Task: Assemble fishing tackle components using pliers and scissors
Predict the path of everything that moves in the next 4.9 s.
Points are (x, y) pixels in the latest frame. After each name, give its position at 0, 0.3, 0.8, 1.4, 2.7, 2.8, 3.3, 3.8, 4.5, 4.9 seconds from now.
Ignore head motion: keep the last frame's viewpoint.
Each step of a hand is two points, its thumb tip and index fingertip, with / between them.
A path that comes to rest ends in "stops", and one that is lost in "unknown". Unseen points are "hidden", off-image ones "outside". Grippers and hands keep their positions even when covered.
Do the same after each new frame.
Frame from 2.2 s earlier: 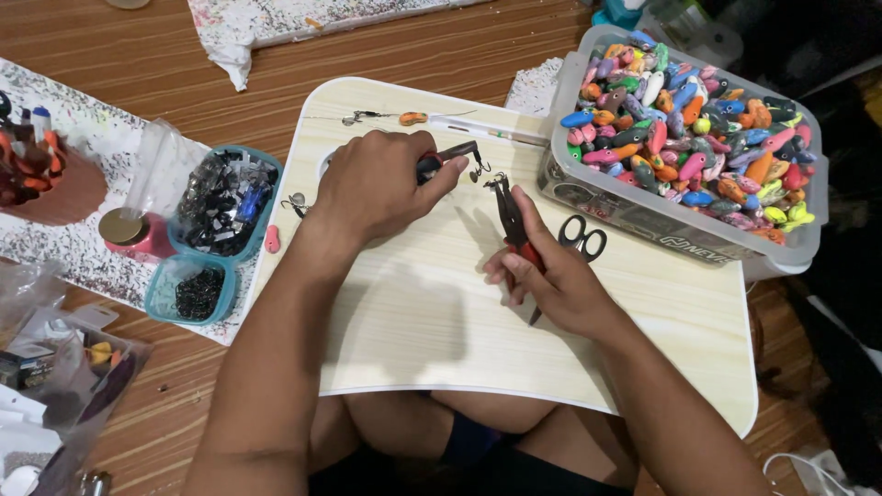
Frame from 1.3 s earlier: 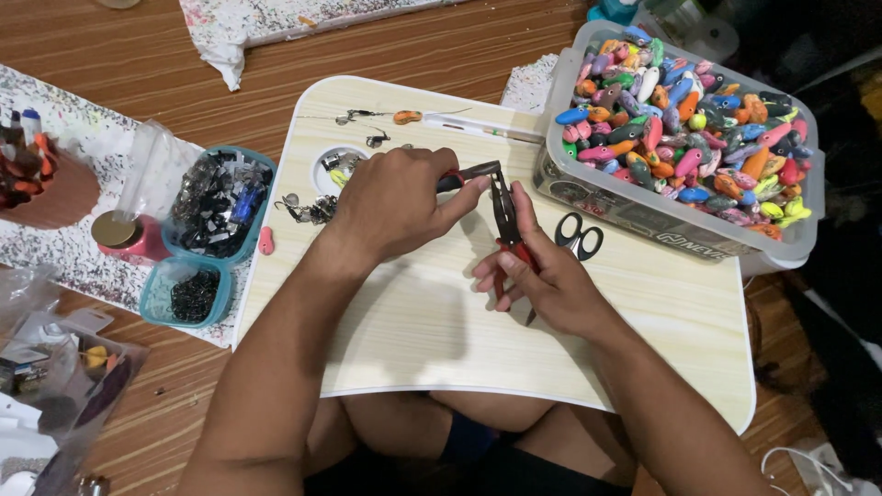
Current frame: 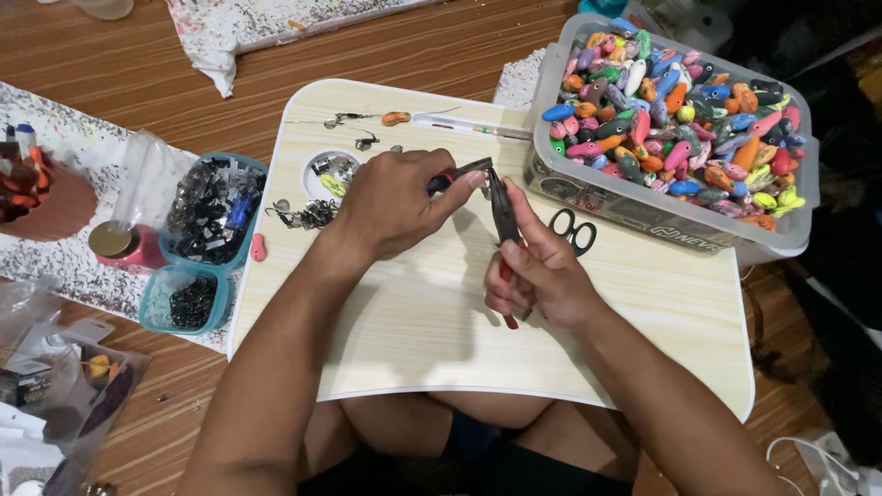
small red-and-black pliers: (451, 176) (440, 166) (421, 168) (423, 174) (463, 183) (462, 180) (418, 142) (467, 197) (539, 277) (545, 254)
red-handled long-nose pliers: (509, 234) (499, 233) (513, 233) (514, 234) (551, 210) (549, 210) (520, 245) (522, 229) (686, 91) (761, 46)
fishing hook with spinner blade: (488, 183) (481, 172) (460, 182) (460, 189) (495, 190) (494, 192) (488, 204) stops
left hand: (476, 177)/(448, 185) (464, 170)/(431, 181) (442, 175)/(411, 180) (443, 183)/(415, 181) (481, 190)/(447, 180) (476, 186)/(446, 171) (428, 156)/(413, 145) (543, 278)/(529, 246) (541, 292)/(541, 262) (547, 272)/(550, 242)
right hand: (508, 246)/(512, 179) (492, 254)/(503, 182) (512, 244)/(518, 174) (512, 243)/(516, 174) (524, 225)/(526, 193) (523, 231)/(525, 193) (536, 261)/(512, 221) (546, 256)/(518, 214) (654, 123)/(665, 58) (735, 53)/outside

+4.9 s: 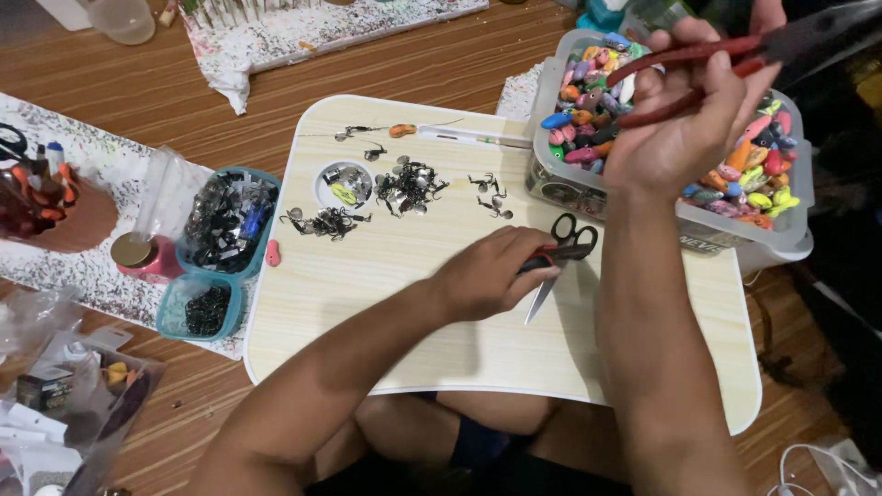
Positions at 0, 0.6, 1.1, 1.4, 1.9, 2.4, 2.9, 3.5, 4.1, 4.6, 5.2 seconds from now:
small red-and-black pliers: (547, 256) (547, 275) (558, 312) (544, 308) (561, 336) (444, 172) (448, 185) (467, 162) (465, 185) (468, 204) (466, 203)
red-handled long-nose pliers: (744, 55) (682, 56) (720, 123) (542, 249) (552, 216) (611, 105) (549, 115) (544, 196) (562, 215) (566, 219) (562, 212)
fishing hook with spinner blade: hidden hidden hidden hidden hidden hidden hidden (497, 185) (510, 195) (510, 203) (505, 201)
left hand: (549, 274)/(551, 245) (545, 289)/(555, 261) (555, 317)/(567, 298) (538, 318)/(540, 293) (547, 342)/(566, 321) (440, 183)/(435, 175) (427, 191)/(430, 186) (481, 187)/(485, 163) (467, 196)/(476, 207) (473, 216)/(476, 218) (475, 221)/(463, 227)
right hand: (719, 62)/(773, 5) (655, 71)/(698, 8) (697, 119)/(702, 99) (471, 230)/(499, 232) (490, 197)/(514, 217) (559, 118)/(553, 134) (536, 143)/(514, 117) (495, 208)/(510, 199) (517, 205)/(523, 206) (517, 208)/(521, 215) (512, 208)/(516, 214)

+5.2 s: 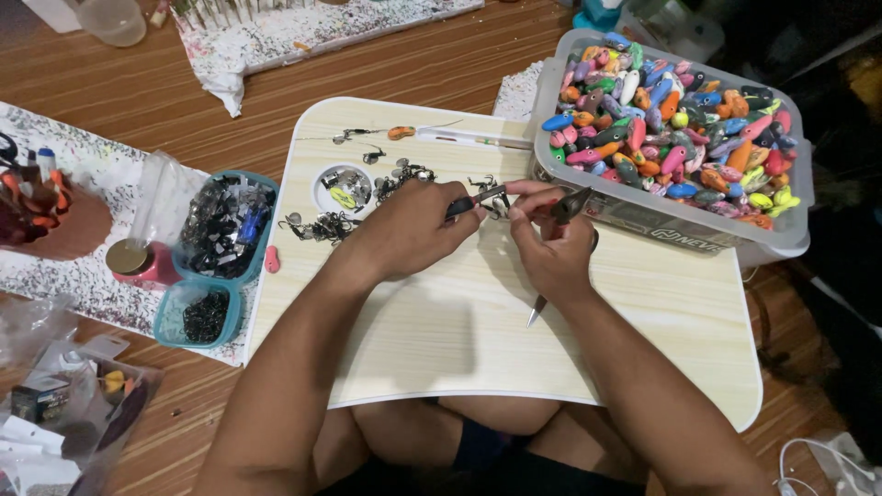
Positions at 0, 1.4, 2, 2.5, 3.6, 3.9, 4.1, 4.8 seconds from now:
small red-and-black pliers: (466, 204) (468, 202) (431, 179) (428, 176) (456, 188) (455, 188) (451, 185) (440, 199)
red-handled long-nose pliers: (562, 212) (560, 209) (528, 228) (502, 256) (511, 244) (513, 248) (505, 245) (556, 236)
fishing hook with spinner blade: (504, 201) (503, 200) (471, 180) (468, 178) (487, 200) (486, 200) (483, 199) (477, 212)
left hand: (475, 222)/(462, 228) (474, 211)/(457, 214) (439, 189)/(419, 191) (440, 182)/(417, 186) (475, 191)/(448, 193) (476, 191)/(449, 193) (472, 188)/(448, 190) (459, 208)/(433, 204)
right hand: (512, 208)/(516, 214) (509, 207)/(513, 212) (519, 237)/(511, 190) (499, 274)/(494, 202) (514, 248)/(511, 190) (516, 248)/(509, 190) (504, 252)/(503, 191) (554, 251)/(539, 214)

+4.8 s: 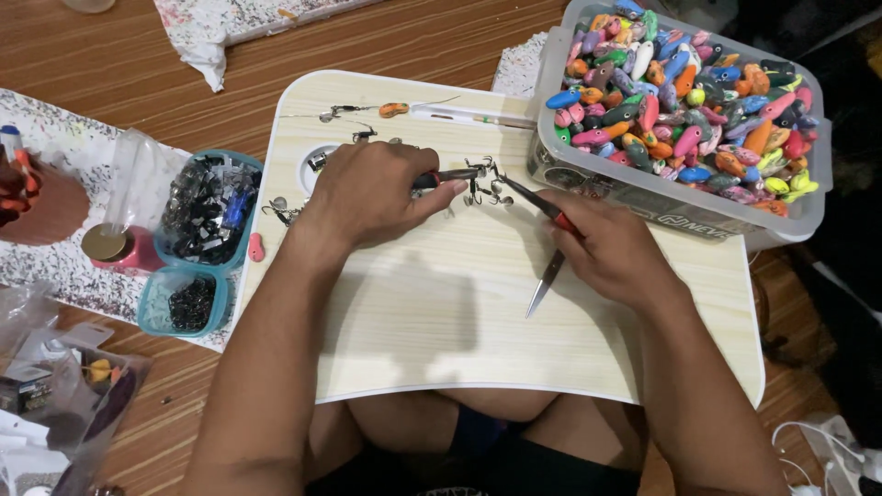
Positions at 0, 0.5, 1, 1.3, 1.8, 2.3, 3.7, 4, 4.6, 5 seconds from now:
small red-and-black pliers: (434, 178) (440, 187) (443, 184) (437, 174) (455, 180) (465, 201) (460, 244) stops
red-handled long-nose pliers: (555, 216) (544, 232) (547, 231) (542, 226) (546, 221) (575, 188) (564, 201) (554, 212) (549, 214) (552, 219)
fishing hook with spinner blade: (473, 192) (478, 205) (480, 201) (477, 186) (492, 193) (516, 200) (481, 171) (484, 170) (491, 177) (495, 186)
left hand: (453, 187)/(426, 183) (461, 196)/(431, 190) (464, 195)/(435, 187) (460, 185)/(429, 178) (478, 190)/(446, 188) (475, 216)/(453, 196) (476, 181)/(506, 157) (479, 183)/(500, 157) (488, 185)/(508, 157) (485, 194)/(506, 167)
right hand: (553, 232)/(539, 194) (546, 245)/(522, 213) (540, 244)/(519, 215) (535, 238)/(519, 205) (506, 221)/(513, 206) (543, 197)/(537, 203) (551, 213)/(542, 178) (545, 223)/(534, 186) (540, 231)/(522, 197) (540, 228)/(524, 199)

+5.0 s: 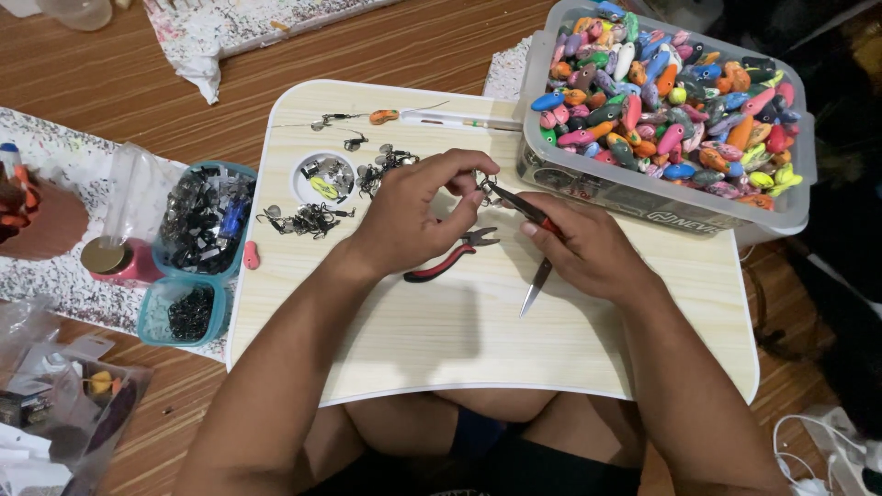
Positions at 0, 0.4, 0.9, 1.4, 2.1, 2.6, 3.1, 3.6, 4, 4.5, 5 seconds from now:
red-handled long-nose pliers: (543, 220) (542, 220) (537, 226) (532, 227) (557, 204) (537, 220) (536, 213) (533, 211) stops
fishing hook with spinner blade: (485, 189) (485, 190) (480, 193) (471, 190) (461, 172) hidden hidden hidden hidden hidden hidden
left hand: (475, 196)/(495, 170) (474, 203)/(496, 180) (476, 211)/(494, 192) (468, 204)/(490, 189) (457, 186)/(465, 160) (384, 145)/(386, 125) (351, 154)/(346, 162) (346, 183)/(348, 187) (360, 174)/(361, 177) (366, 181)/(363, 182) (353, 188)/(349, 186)
right hand: (531, 229)/(515, 201) (529, 228)/(517, 199) (531, 226)/(516, 214) (525, 230)/(514, 222) (542, 210)/(535, 179) (552, 243)/(536, 207) (546, 235)/(535, 202) (531, 223)/(531, 196) stops

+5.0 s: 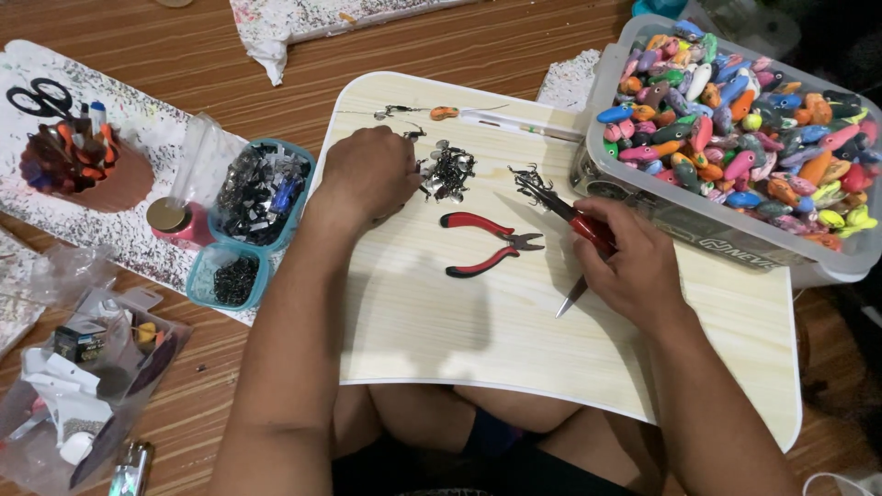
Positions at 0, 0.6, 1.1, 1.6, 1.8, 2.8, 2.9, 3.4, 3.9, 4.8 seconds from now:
small red-and-black pliers: (495, 242) (495, 242) (495, 242) (495, 242) (495, 242) (495, 242) (495, 242) (516, 239) (511, 236) (529, 214)
red-handled long-nose pliers: (579, 222) (579, 221) (580, 221) (583, 221) (582, 221) (581, 238) (585, 239) (611, 237) (619, 236) (614, 255)
fishing hook with spinner blade: hidden hidden hidden hidden hidden (557, 204) (561, 209) (571, 208) (579, 203) (564, 221)
left hand: (405, 179)/(400, 176) (394, 172)/(395, 173) (407, 157)/(405, 164) (424, 148)/(416, 150) (430, 141)/(425, 144) (543, 205)/(539, 199) (548, 218)/(545, 210) (538, 240)/(529, 220) (507, 258)/(494, 229) (525, 234)/(518, 227)
right hand: (581, 235)/(580, 205) (579, 236)/(578, 204) (581, 238)/(577, 204) (580, 236)/(580, 204) (583, 238)/(579, 205) (540, 238)/(556, 228) (545, 234)/(558, 229) (572, 222)/(577, 225) (583, 219)/(586, 223) (567, 228)/(574, 233)

